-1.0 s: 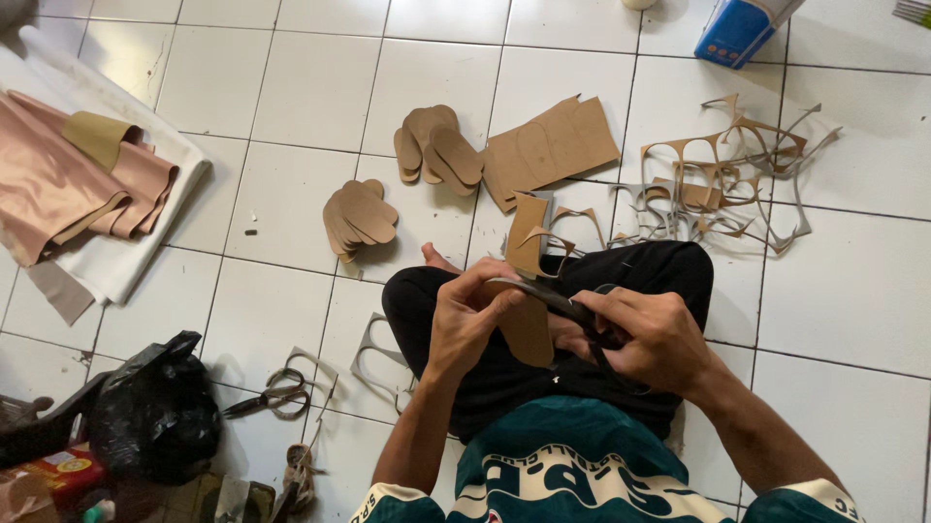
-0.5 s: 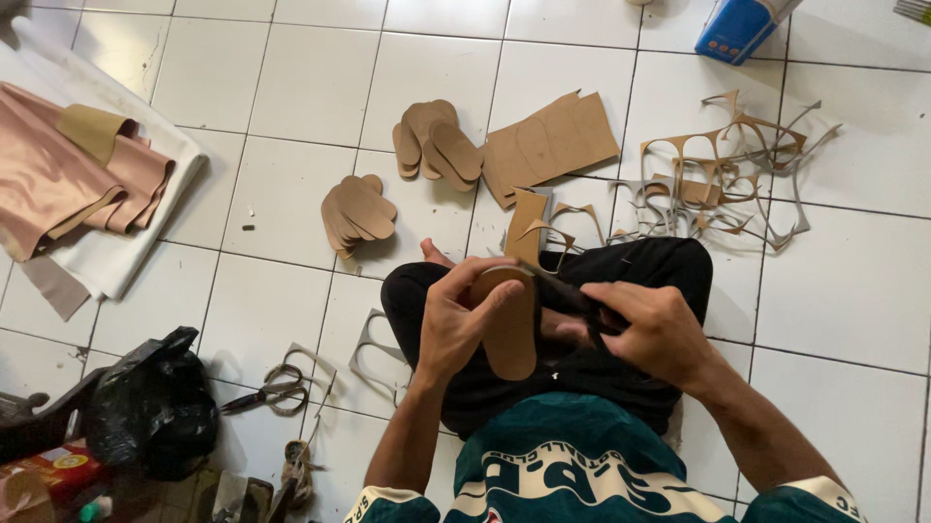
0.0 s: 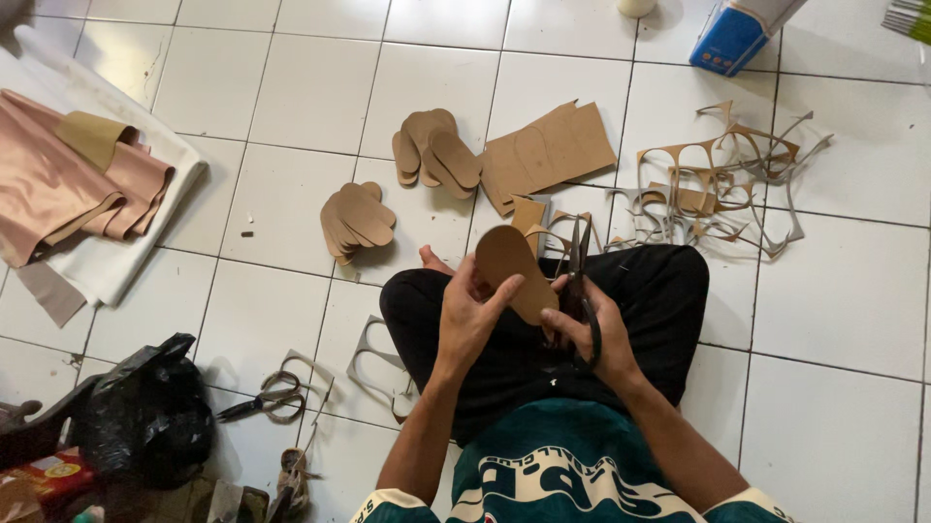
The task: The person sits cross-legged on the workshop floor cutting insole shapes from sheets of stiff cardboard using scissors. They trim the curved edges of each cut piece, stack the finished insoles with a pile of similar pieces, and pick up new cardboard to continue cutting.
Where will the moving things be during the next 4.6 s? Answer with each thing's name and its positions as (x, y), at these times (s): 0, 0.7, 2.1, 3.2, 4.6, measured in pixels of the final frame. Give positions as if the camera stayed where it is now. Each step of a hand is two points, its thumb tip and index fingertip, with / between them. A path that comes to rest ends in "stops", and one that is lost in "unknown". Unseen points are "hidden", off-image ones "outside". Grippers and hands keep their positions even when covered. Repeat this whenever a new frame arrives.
large black-handled scissors: (576, 286) (594, 263) (647, 299) (599, 290) (609, 266)
brown cardboard insole: (516, 273) (487, 288) (389, 140) stops
cardboard sheet with cut-out holes: (529, 222) (529, 222) (549, 222) (538, 214) (582, 321)
left hand: (517, 279)/(504, 247) (485, 286)/(437, 256) (570, 223)/(529, 207) (550, 220)/(538, 206) (511, 283)/(525, 338)
right hand: (544, 311)/(550, 290) (553, 286)/(565, 250) (613, 290)/(615, 275) (573, 304)/(595, 265) (635, 267)/(599, 339)

